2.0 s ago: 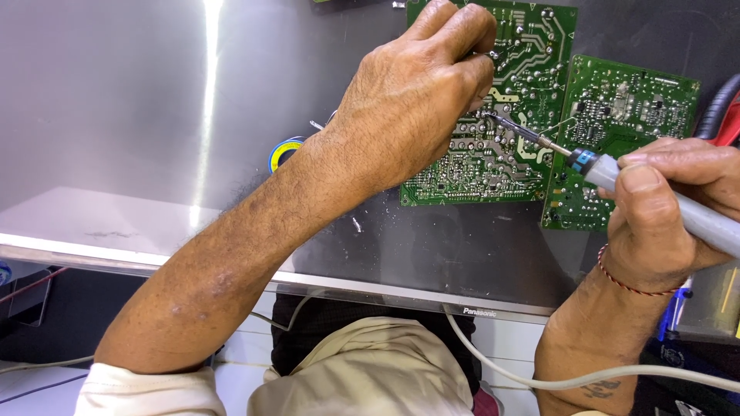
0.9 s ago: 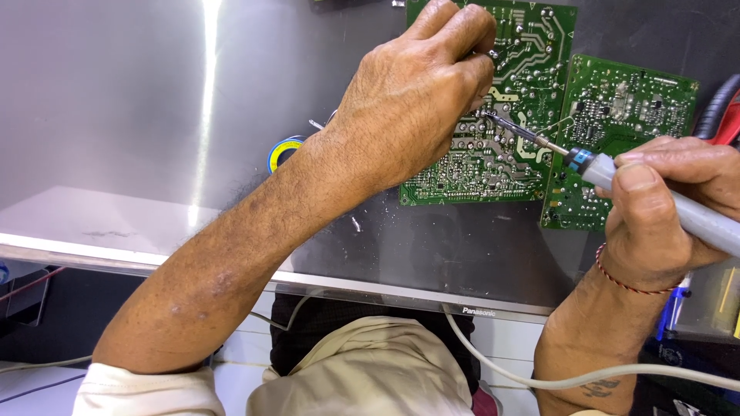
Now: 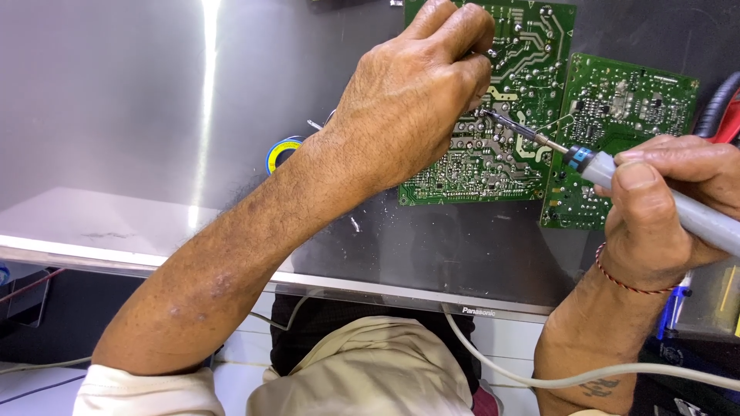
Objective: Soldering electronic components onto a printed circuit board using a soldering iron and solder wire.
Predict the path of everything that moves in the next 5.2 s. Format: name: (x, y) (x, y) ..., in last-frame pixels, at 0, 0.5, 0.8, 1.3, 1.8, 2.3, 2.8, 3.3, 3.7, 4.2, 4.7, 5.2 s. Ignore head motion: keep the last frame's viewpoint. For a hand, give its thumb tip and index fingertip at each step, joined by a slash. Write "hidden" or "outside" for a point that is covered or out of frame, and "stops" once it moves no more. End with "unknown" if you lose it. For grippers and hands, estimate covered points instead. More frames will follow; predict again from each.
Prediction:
left hand: (461, 81)/(458, 97) (465, 77)/(460, 92) (461, 80)/(458, 94) (462, 82)/(459, 98) (470, 83)/(459, 99) (468, 82)/(457, 100) (467, 81)/(469, 92) (464, 75)/(476, 76) (462, 74)/(476, 74) (460, 71)/(475, 75) stops

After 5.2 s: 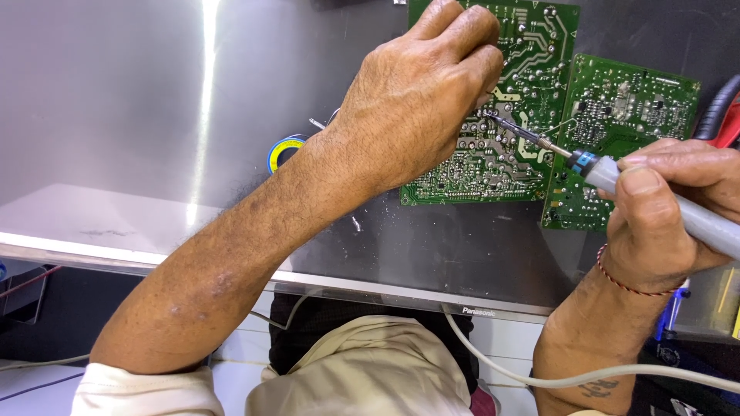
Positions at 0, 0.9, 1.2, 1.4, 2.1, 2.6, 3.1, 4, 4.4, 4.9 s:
thin silver solder wire: (334, 113) (334, 113) (334, 113) (333, 113) (333, 113) (333, 113) (334, 113) (505, 71) (496, 83) (492, 93)
left hand: (466, 73)/(476, 79) (466, 80)/(469, 87) (466, 80)/(465, 91) (469, 80)/(467, 89) (483, 75)/(475, 75) (476, 75)/(475, 80) (478, 75)/(472, 80) (489, 62)/(477, 70) (487, 77)/(478, 76) (479, 82)/(475, 85)
right hand: (638, 170)/(654, 172) (636, 171)/(655, 173) (636, 173)/(658, 172) (637, 171)/(656, 173) (637, 168)/(656, 170) (634, 167)/(654, 170) (635, 167)/(653, 171) (657, 165)/(657, 158) (646, 168)/(641, 157) (643, 164)/(640, 153)

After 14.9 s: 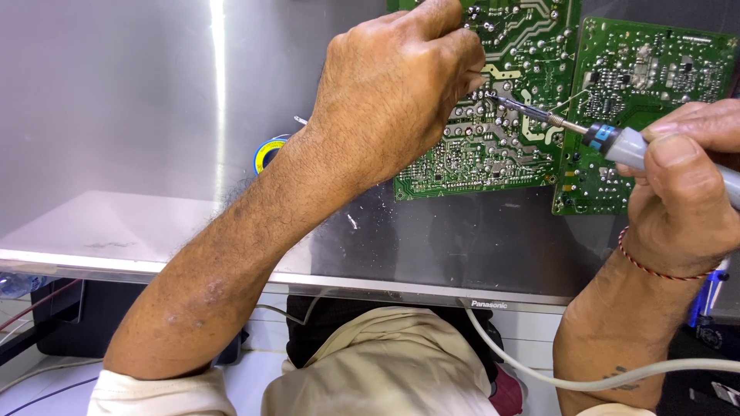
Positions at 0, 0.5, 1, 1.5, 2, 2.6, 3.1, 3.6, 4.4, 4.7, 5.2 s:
grey soldering iron: (630, 149) (630, 149) (631, 148) (632, 148) (632, 148) (639, 149) (638, 147) (693, 130) (665, 167) (663, 170) (654, 171)
thin silver solder wire: (483, 76) (487, 68) (488, 67) (486, 69) (486, 70) (504, 50) (496, 25) outside (313, 96) stops
left hand: (465, 66)/(465, 73) (470, 56)/(463, 60) (470, 55)/(463, 59) (463, 57)/(465, 62) (463, 57)/(466, 62) (497, 41)/(459, 42) (481, 15)/(460, 2) outside/(446, 16) (468, 61)/(470, 65) (468, 63)/(467, 74) (464, 72)/(444, 91)
right hand: (668, 145)/(665, 134) (667, 147)/(667, 133) (668, 148)/(668, 134) (668, 144)/(668, 133) (668, 146)/(668, 132) (678, 139)/(684, 142) (667, 132)/(682, 134) (739, 127)/(724, 127) (685, 151)/(679, 154) (684, 153)/(682, 157) (676, 151)/(676, 157)

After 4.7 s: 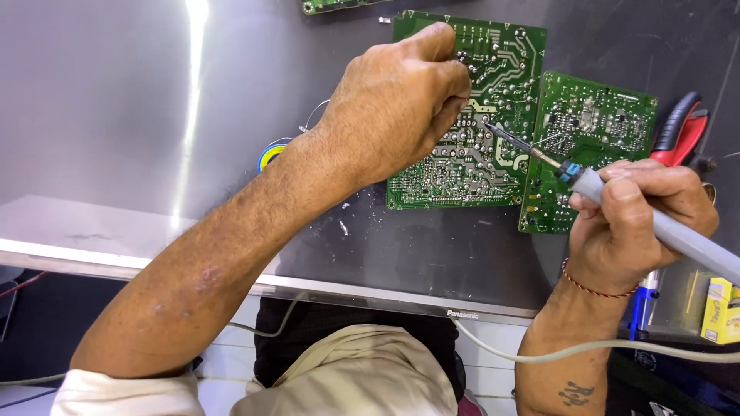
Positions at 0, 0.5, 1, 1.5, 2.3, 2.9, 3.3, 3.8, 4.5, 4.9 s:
left hand: (455, 93)/(454, 101) (452, 101)/(435, 114) (444, 103)/(434, 118) (455, 103)/(436, 117) (454, 101)/(435, 117) (454, 101)/(437, 120) (444, 103)/(435, 121) (454, 104)/(440, 124) (441, 107)/(439, 125) (440, 107)/(438, 124)

